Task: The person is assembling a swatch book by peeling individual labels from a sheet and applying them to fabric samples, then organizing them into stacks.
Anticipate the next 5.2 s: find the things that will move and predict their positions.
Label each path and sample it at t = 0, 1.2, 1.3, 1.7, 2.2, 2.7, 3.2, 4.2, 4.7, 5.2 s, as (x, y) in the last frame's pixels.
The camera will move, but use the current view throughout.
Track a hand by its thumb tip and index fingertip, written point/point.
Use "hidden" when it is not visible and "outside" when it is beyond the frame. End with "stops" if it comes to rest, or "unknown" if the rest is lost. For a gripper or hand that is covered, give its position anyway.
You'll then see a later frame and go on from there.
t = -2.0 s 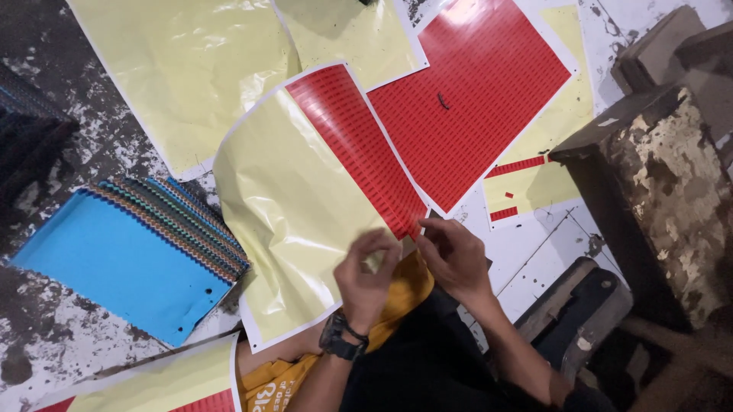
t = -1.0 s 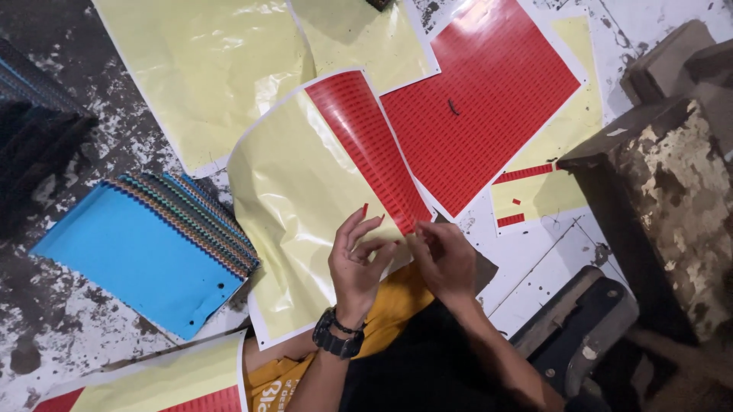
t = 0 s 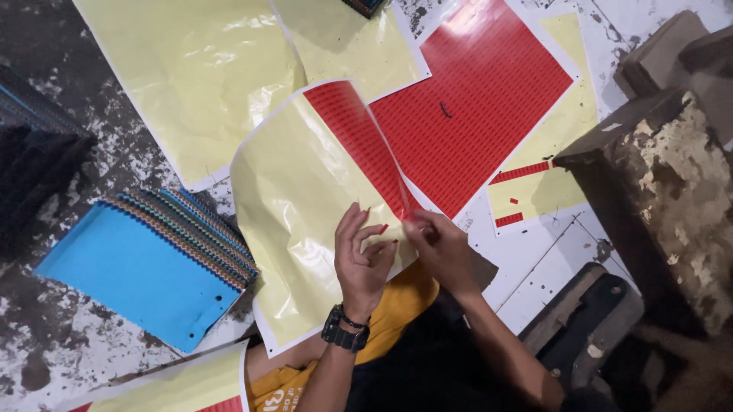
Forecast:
small red label: (392, 241) (385, 241) (385, 242) (381, 237) (379, 238) (378, 239) (375, 231) (205, 392) (62, 313) (57, 281)
left hand: (395, 243)/(365, 210) (336, 256)/(325, 212) (336, 256)/(327, 212) (329, 251)/(319, 212) (326, 256)/(316, 216) (325, 253)/(317, 215) (320, 252)/(310, 216) outside/(206, 396) outside/(62, 381) (67, 311)/(58, 293)
right hand: (406, 228)/(416, 214) (399, 222)/(410, 210) (396, 224)/(406, 213) (384, 282)/(392, 272) (395, 228)/(406, 214) (398, 221)/(404, 215) (368, 309)/(384, 281) (240, 374)/(233, 370) (79, 309)/(87, 302) (69, 277)/(76, 274)

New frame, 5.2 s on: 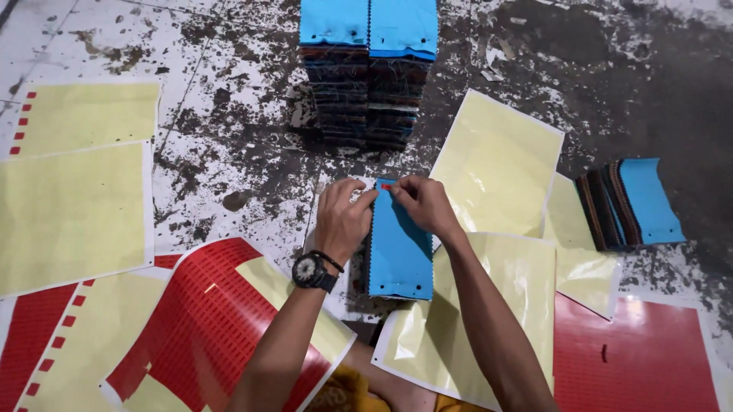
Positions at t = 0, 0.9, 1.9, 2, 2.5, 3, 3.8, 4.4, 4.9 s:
left hand: (363, 201)/(375, 191) (353, 209)/(370, 183) (362, 202)/(380, 196) (366, 198)/(383, 196) (382, 193)/(393, 190) (359, 194)/(372, 172) (367, 192)/(385, 188) (365, 195)/(385, 184) (371, 188)/(385, 165)
right hand: (395, 193)/(393, 194) (402, 199)/(403, 201) (402, 196)/(400, 196) (404, 196)/(403, 194) (416, 196)/(415, 182) (409, 225)/(407, 213) (405, 192)/(403, 194) (412, 190)/(411, 187) (406, 218)/(406, 203)

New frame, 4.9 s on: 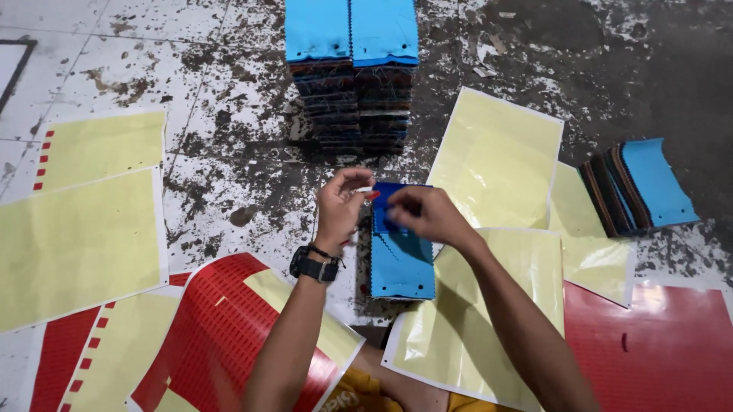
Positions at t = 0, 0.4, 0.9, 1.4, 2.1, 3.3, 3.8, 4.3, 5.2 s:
left hand: (359, 198)/(371, 174) (368, 200)/(382, 179) (364, 203)/(378, 198) (355, 207)/(371, 193) (381, 190)/(390, 176) (364, 207)/(376, 203) (353, 185)/(364, 174) (356, 176)/(361, 168) (364, 200)/(380, 199)
right hand: (395, 223)/(394, 209) (392, 205)/(391, 204) (390, 202)/(390, 200) (397, 195)/(402, 198) (387, 225)/(382, 222) (402, 205)/(402, 199) (388, 238)/(385, 229) (387, 223)/(385, 220) (401, 203)/(398, 187)

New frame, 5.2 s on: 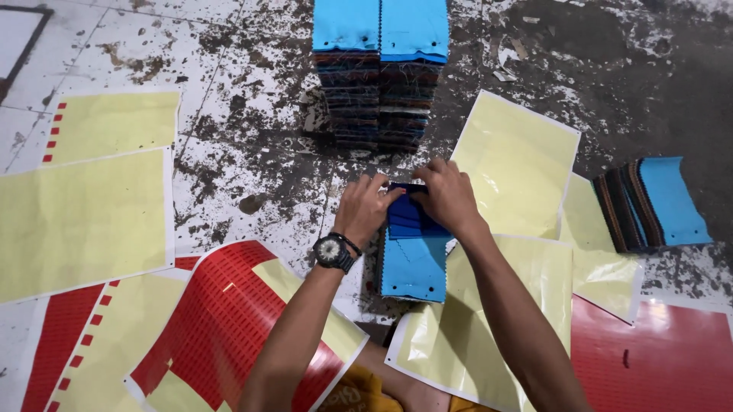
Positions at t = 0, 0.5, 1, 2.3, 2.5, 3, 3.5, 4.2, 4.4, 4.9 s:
left hand: (380, 190)/(396, 191) (367, 178)/(377, 164) (398, 167)/(413, 164) (374, 198)/(389, 197) (367, 197)/(381, 192) (392, 191)/(396, 205) (387, 192)/(388, 207) (392, 184)/(395, 207) (397, 190)/(398, 208) (446, 236)/(456, 226)
right hand: (417, 196)/(415, 180) (413, 229)/(411, 218) (400, 231)/(397, 228) (415, 202)/(413, 191) (412, 193)/(417, 199) (426, 253)/(417, 237) (423, 243)/(408, 218) (425, 269)/(422, 252) (417, 304)/(415, 296) (525, 322)/(531, 302)

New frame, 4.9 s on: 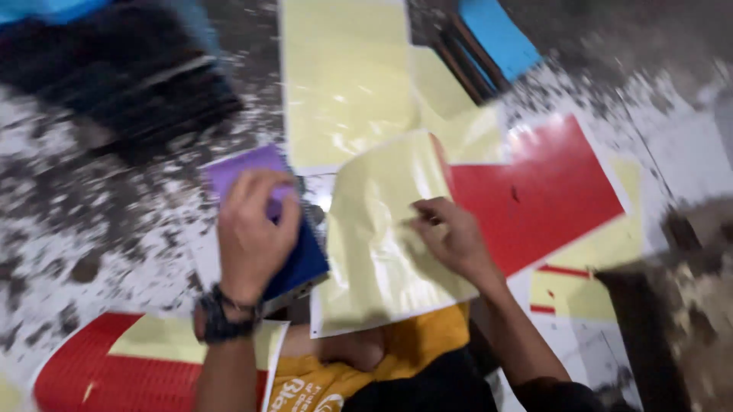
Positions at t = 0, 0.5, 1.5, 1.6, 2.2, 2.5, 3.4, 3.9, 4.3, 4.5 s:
yellow backing sheet with a band of red labels: (392, 235) (390, 235) (393, 232) (393, 229) (394, 227) (394, 226) (400, 220) (396, 222) (403, 222) (404, 223)
left hand: (291, 204)/(295, 187) (459, 243)/(472, 215) (458, 260)/(456, 249) (464, 258)/(457, 251) (452, 251)/(451, 234) (459, 252)/(453, 230) (455, 253)/(442, 218) (445, 243)/(429, 213) (457, 244)/(440, 208) (454, 238)/(441, 207)
right hand: (417, 229)/(415, 208) (487, 254)/(480, 244) (463, 254)/(460, 255) (469, 254)/(462, 254) (451, 255)/(460, 251) (456, 263)/(461, 251) (463, 249)/(459, 254) (446, 243)/(454, 243) (455, 243)/(455, 245) (462, 241)/(462, 240)

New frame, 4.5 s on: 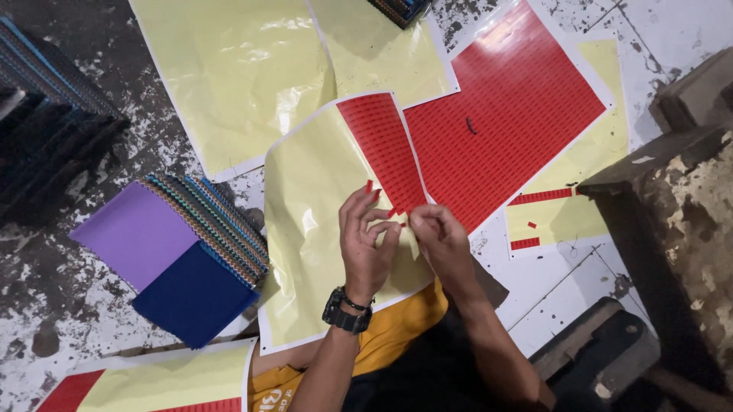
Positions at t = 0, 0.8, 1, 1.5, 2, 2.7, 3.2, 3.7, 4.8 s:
yellow backing sheet with a band of red labels: (340, 217) (352, 218) (351, 222) (344, 224) (344, 222) (346, 227) (330, 233) stops
small red label: (396, 227) (393, 225) (391, 222) (385, 230) (384, 227) (385, 233) (333, 203) (158, 348) (96, 252)
left hand: (398, 223)/(374, 191) (391, 222)/(368, 200) (366, 218)/(346, 193) (338, 231)/(331, 198) (330, 226)/(329, 194) (332, 232)/(330, 200) (266, 230)/(268, 194) (99, 381)/(161, 344) (93, 291)/(94, 276)
right hand: (410, 222)/(413, 216) (404, 216)/(415, 212) (398, 236)/(408, 232) (401, 214)/(413, 205) (388, 246)/(397, 240) (404, 211)/(413, 202) (334, 288)/(344, 272) (194, 331)/(185, 327) (112, 250)/(115, 246)

